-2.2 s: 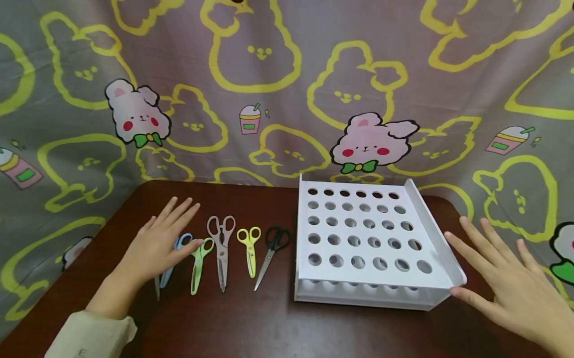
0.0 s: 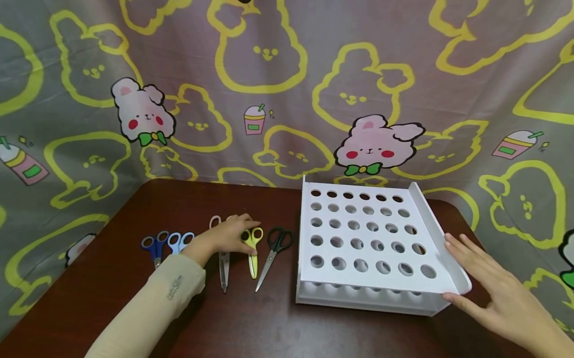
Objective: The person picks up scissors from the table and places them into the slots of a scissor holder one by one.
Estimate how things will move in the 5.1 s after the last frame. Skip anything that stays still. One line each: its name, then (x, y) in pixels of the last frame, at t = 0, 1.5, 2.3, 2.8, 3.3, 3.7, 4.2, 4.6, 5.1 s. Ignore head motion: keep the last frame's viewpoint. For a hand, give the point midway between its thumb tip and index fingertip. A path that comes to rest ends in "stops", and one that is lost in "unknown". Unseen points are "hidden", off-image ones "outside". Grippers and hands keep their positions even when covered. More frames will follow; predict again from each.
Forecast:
yellow scissors: (253, 248) (248, 253) (249, 249) (253, 239) (258, 232) (266, 227) (280, 224) (299, 222) (313, 216)
left hand: (259, 239) (260, 238) (261, 234) (262, 226) (267, 218) (274, 214) (287, 209) (305, 208) (319, 204)

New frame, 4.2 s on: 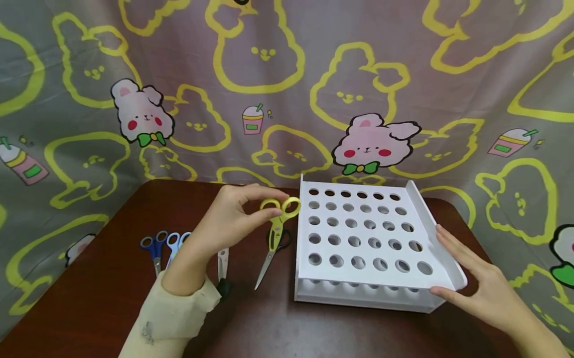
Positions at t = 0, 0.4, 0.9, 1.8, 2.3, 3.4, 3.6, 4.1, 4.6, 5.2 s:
yellow scissors: (277, 222) (296, 219) (309, 214) (364, 231) (392, 239) (384, 257) stops
left hand: (284, 207) (302, 205) (315, 202) (374, 218) (403, 226) (393, 250) (392, 253) (390, 255) (387, 243) (344, 221)

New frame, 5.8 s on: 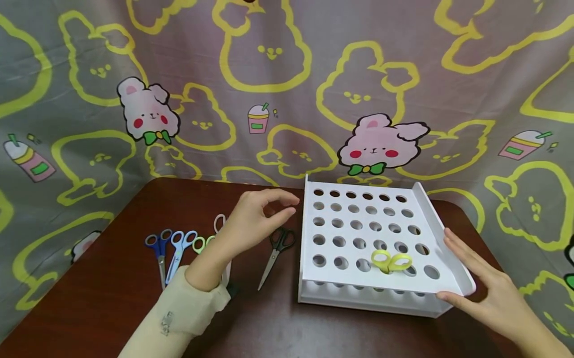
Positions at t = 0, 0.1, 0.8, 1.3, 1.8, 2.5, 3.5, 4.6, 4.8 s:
light green scissors: (202, 248) (202, 248) (202, 248) (202, 248) (206, 260) (206, 260) (204, 256) (219, 241) (223, 239)
left hand: (296, 208) (285, 205) (227, 210) (212, 226) (206, 242) (211, 248) (211, 243) (221, 227) (224, 226)

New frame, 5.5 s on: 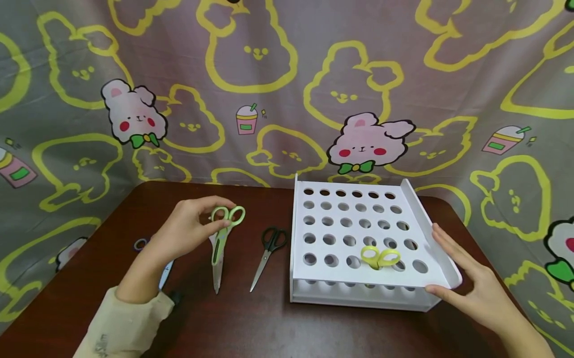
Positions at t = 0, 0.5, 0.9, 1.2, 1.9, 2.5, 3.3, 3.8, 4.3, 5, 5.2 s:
light green scissors: (224, 229) (238, 220) (255, 207) (267, 203) (305, 210) (327, 228) (334, 248) (334, 254) stops
left hand: (232, 218) (242, 207) (256, 196) (269, 192) (306, 201) (331, 219) (337, 245) (334, 252) (334, 255) (331, 251) (324, 246)

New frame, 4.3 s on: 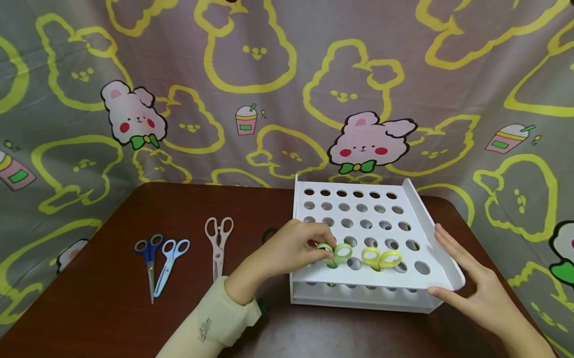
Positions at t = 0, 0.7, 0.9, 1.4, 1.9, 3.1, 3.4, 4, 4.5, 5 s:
left hand: (334, 256) (331, 252) (323, 247) (299, 235) (249, 230) (184, 248) (180, 249) (177, 248) (182, 250) (187, 254)

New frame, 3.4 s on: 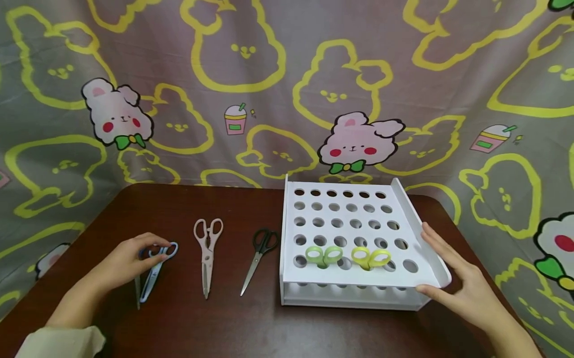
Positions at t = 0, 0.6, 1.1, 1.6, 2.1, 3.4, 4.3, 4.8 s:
light blue scissors: (156, 266) (157, 265) (158, 266) (161, 268) (162, 269) (170, 262) (175, 259) (180, 257)
left hand: (167, 252) (164, 251) (170, 253) (175, 256) (176, 260) (183, 250) (188, 246) (191, 245)

